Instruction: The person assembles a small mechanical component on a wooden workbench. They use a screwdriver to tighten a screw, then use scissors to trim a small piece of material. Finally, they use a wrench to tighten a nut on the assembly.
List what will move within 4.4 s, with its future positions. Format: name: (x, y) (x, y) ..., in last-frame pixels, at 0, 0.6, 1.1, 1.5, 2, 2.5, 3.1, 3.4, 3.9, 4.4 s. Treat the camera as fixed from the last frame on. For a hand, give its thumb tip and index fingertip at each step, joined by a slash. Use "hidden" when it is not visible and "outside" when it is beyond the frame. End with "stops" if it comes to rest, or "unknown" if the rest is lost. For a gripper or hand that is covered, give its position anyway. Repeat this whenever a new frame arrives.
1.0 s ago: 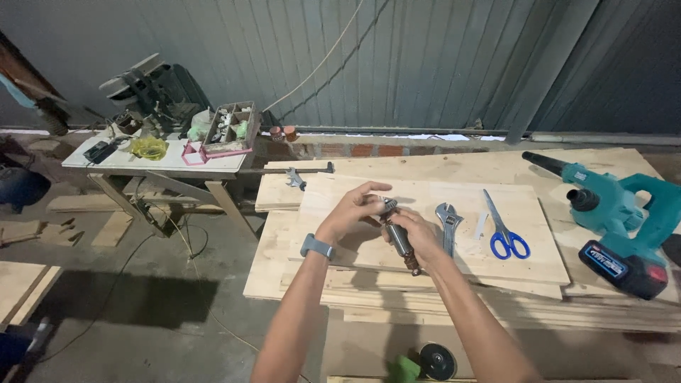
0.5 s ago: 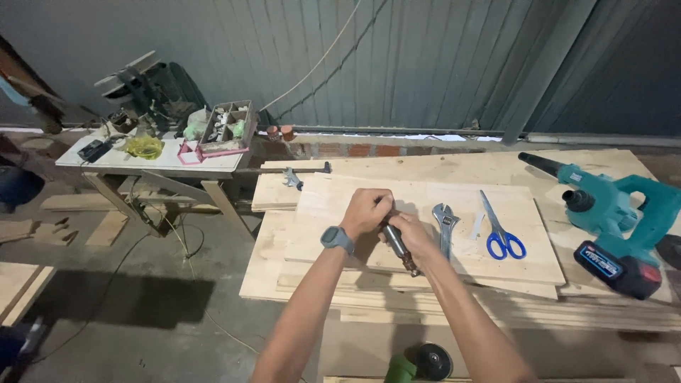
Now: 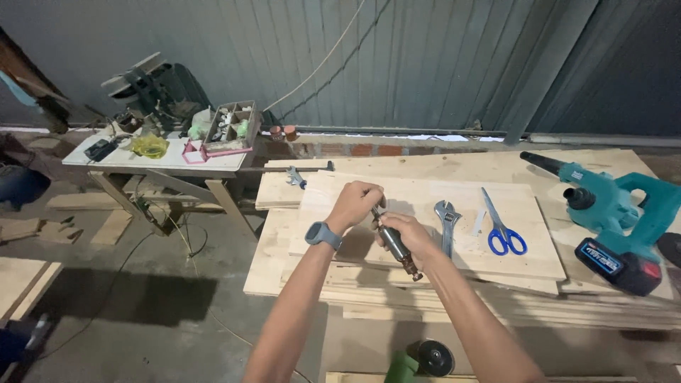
dark shock absorber cylinder with steel rod: (395, 245) (395, 243) (390, 232) (390, 249) (399, 255) (396, 262) (388, 253) (382, 251) (387, 230) (394, 227)
round silver metal end cap: (376, 202) (357, 205) (362, 216) stops
left hand: (385, 190)/(377, 205) (362, 181)/(365, 198) (363, 194)/(360, 198) (384, 225)/(384, 224) (385, 235)/(385, 229) (380, 243)/(383, 234) (370, 244)/(371, 235) (368, 244)/(368, 234) (367, 225)/(366, 216) (368, 224)/(366, 210)
right hand: (380, 218)/(376, 225) (382, 220)/(374, 224) (383, 230)/(377, 229) (383, 244)/(379, 250) (393, 250)/(388, 249) (384, 258)/(386, 250) (377, 256)/(380, 251) (378, 252)/(381, 251) (383, 236)/(377, 231) (388, 231)/(384, 225)

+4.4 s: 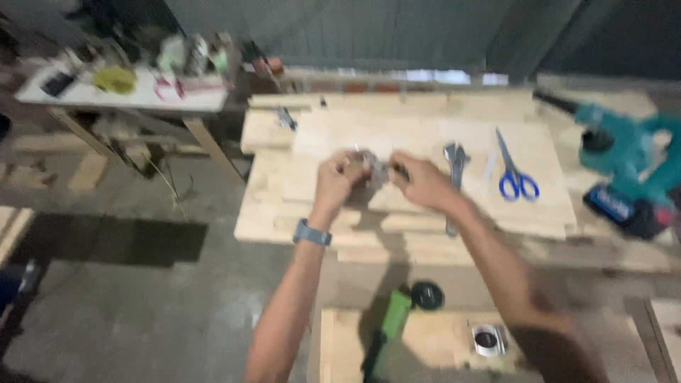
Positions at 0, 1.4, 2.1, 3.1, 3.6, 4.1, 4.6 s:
dark shock absorber cylinder with steel rod: (399, 171) (424, 183) (429, 195) (429, 198) (430, 201) (427, 189) (433, 186)
left hand: (370, 168)/(368, 153) (383, 200)/(377, 188) (400, 189)/(398, 192) (410, 193)/(401, 175) (407, 198)/(402, 179) (400, 182)/(397, 169) (368, 173)/(373, 143)
right hand: (392, 175)/(387, 169) (418, 188)/(410, 176) (419, 196)/(414, 193) (420, 201)/(415, 197) (423, 204)/(419, 200) (420, 192)/(416, 187) (428, 191)/(426, 188)

